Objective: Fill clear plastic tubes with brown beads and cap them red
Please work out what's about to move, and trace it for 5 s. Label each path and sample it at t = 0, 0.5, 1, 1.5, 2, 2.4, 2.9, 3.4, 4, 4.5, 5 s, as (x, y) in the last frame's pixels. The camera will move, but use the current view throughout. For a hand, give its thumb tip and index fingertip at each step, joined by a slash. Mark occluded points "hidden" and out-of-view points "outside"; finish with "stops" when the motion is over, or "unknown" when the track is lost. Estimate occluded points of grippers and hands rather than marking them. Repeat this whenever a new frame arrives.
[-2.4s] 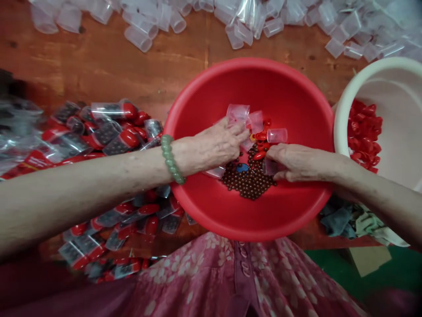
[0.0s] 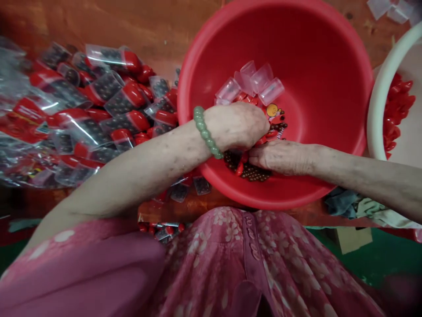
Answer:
clear plastic tube: hidden (249, 163) (272, 148) (270, 162) (262, 156) (257, 153) (257, 145) (258, 145) (263, 150) (249, 125) (252, 121)
left hand: (250, 131)/(250, 137) (264, 92)/(269, 95) (282, 161)/(286, 117) (291, 183)/(282, 171) (286, 185)/(284, 155) (289, 190)/(272, 172) (268, 184)/(287, 141) (264, 183)/(293, 139) (267, 139)/(289, 138) (272, 151)/(276, 126) (270, 119)/(272, 126)
right hand: (262, 158)/(256, 167) (253, 172)/(235, 165) (278, 165)/(263, 162) (278, 179)/(275, 166) (276, 174)/(265, 142) (258, 183)/(239, 135) (260, 153)/(258, 122) (262, 158)/(250, 128) (306, 135)/(275, 107) (285, 146)/(282, 106) (273, 140)/(266, 137)

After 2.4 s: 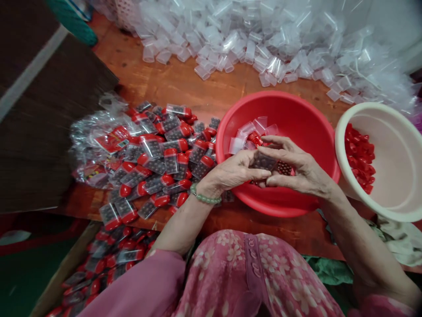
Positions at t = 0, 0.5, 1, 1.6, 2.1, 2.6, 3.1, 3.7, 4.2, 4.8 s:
clear plastic tube: (265, 162) (265, 158) (266, 159) (269, 160) (261, 147) (263, 144) (263, 147) (257, 146) (253, 148) (257, 151)
red cap: hidden hidden hidden hidden hidden hidden hidden (281, 152) (278, 162) (276, 168)
left hand: (284, 179)/(274, 176) (272, 179)/(282, 158) (270, 180)/(286, 157) (271, 152)/(283, 156) (273, 160)/(275, 150) (272, 142)/(273, 149) (276, 153)/(274, 147) (278, 155)/(267, 141) (277, 157)/(267, 146) (283, 162)/(272, 149)
right hand: (265, 184)/(256, 151) (266, 163)/(265, 147) (268, 167)/(261, 150) (291, 153)/(275, 140) (281, 161)/(279, 140) (275, 164)/(269, 162) (265, 171)/(257, 173) (283, 159)/(275, 154) (282, 168)/(274, 166) (274, 171)/(269, 163)

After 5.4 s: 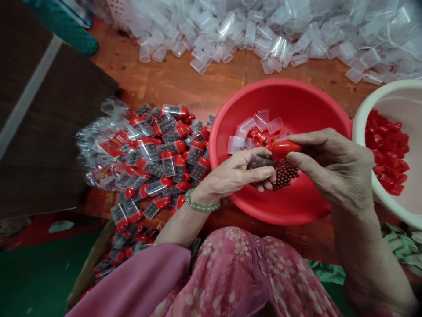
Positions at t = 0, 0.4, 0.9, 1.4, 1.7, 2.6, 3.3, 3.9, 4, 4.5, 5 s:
red plastic basin: (282, 151) (282, 151) (282, 151) (282, 151) (282, 151) (282, 151) (282, 151) (282, 151) (282, 151) (282, 151) (277, 142)
clear plastic tube: (261, 164) (258, 163) (255, 154) (260, 163) (260, 163) (258, 161) (255, 160) (263, 159) (257, 154) (121, 150) hidden
red cap: (284, 149) (275, 151) (290, 134) (269, 142) (266, 143) (259, 144) (256, 141) (265, 143) (259, 138) (122, 137) hidden
left hand: (283, 171)/(276, 163) (286, 171)/(275, 169) (273, 171)/(276, 153) (278, 164)/(275, 172) (275, 153)/(274, 166) (277, 155)/(270, 172) (269, 144)/(268, 168) (247, 127)/(261, 142) (243, 118)/(268, 139) (136, 143)/(127, 134) (225, 155)/(208, 132)
right hand: (287, 155)/(287, 140) (277, 155)/(273, 145) (290, 142)/(295, 130) (270, 147)/(273, 142) (268, 147)/(271, 144) (253, 169)/(256, 133) (250, 165)/(254, 133) (257, 172)/(254, 130) (257, 167)/(249, 123) (259, 162)/(251, 157) (243, 175)/(240, 160)

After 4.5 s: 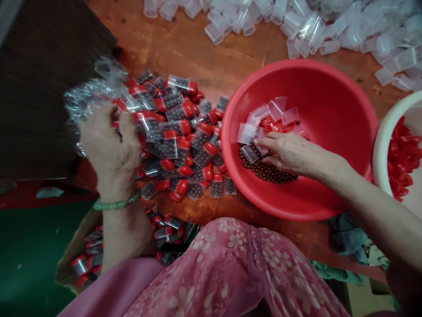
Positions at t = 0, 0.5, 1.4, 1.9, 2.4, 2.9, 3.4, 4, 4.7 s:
red plastic basin: (299, 140) (296, 140) (283, 140) (287, 125) (296, 128) (288, 131) (278, 134) (280, 123) (296, 126)
clear plastic tube: hidden (252, 157) (298, 135) (280, 149) (254, 168) (292, 143) (308, 147) (298, 172) (288, 165)
left hand: (136, 116)/(126, 104) (238, 145)/(220, 116) (239, 141)/(233, 111) (246, 130)/(237, 111) (235, 139)/(231, 115) (235, 138)/(231, 116) (236, 140)/(232, 115) (238, 142)/(236, 116) (244, 132)/(235, 118)
right hand: (268, 156)/(259, 150) (249, 168)/(247, 152) (310, 132)/(310, 135) unknown

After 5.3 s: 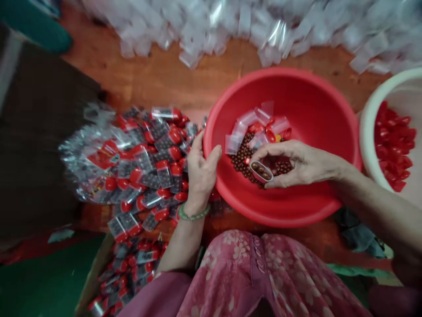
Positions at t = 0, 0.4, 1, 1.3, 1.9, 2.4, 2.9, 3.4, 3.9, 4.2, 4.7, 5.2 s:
clear plastic tube: (262, 171) (281, 153) (299, 176) (298, 162) (290, 166) (279, 159) (281, 169) (274, 163) (271, 157) (268, 155) (262, 154) (283, 165)
left hand: (222, 145)/(210, 129) (287, 170)/(285, 132) (316, 187)/(320, 161) (298, 173)/(312, 150) (293, 170)/(300, 148) (292, 165)/(301, 159) (291, 172)/(293, 175) (290, 167)/(287, 173) (281, 161)/(281, 163) (283, 160)/(277, 163) (281, 162)/(286, 154) (298, 172)/(300, 160)
right hand: (266, 187)/(251, 172) (286, 179)/(267, 157) (294, 186)/(281, 179) (289, 174)/(280, 171) (279, 171)/(273, 167) (287, 171)/(284, 147) (279, 183)/(288, 165) (273, 180)/(289, 163) (273, 171)/(286, 157) (271, 169)/(281, 158) (284, 177)/(281, 125) (277, 200)/(283, 124)

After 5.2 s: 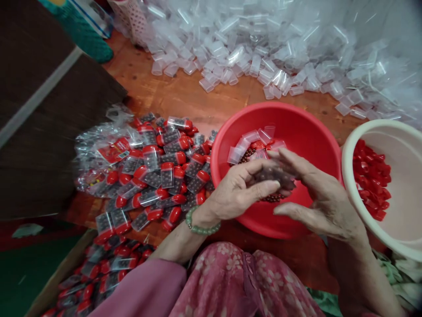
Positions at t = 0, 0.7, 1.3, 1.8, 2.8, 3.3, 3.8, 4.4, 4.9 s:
clear plastic tube: (275, 176) (259, 168) (256, 167) (258, 172) (236, 156) (243, 167) (256, 171) (250, 166) (256, 173)
red cap: hidden hidden hidden hidden hidden (278, 158) (286, 153) (265, 164) (261, 156)
left hand: (286, 181)/(288, 175) (271, 176)/(274, 165) (264, 176)/(268, 167) (266, 181)/(270, 171) (244, 162)/(244, 156) (258, 174)/(254, 169) (278, 181)/(264, 173) (269, 172)/(257, 164) (279, 180)/(269, 170)
right hand: (268, 206)/(276, 145) (264, 185)/(261, 155) (257, 180)/(263, 170) (257, 180)/(274, 176) (269, 196)/(269, 198) (276, 167)/(272, 169) (274, 160)/(283, 147) (264, 167)/(269, 165) (266, 160)/(266, 153)

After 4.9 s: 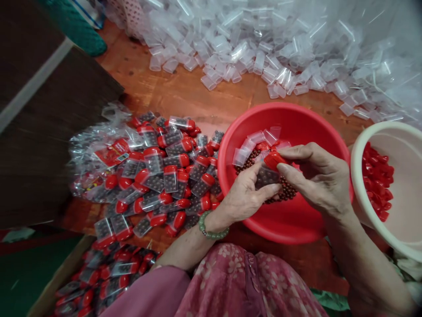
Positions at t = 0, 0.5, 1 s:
red cap: (274, 161) (279, 168) (284, 172)
left hand: (293, 187)/(280, 174) (291, 191)/(279, 188) (286, 191)/(281, 191)
right hand: (279, 165)/(279, 158) (280, 177)/(277, 173) (283, 177)/(286, 170)

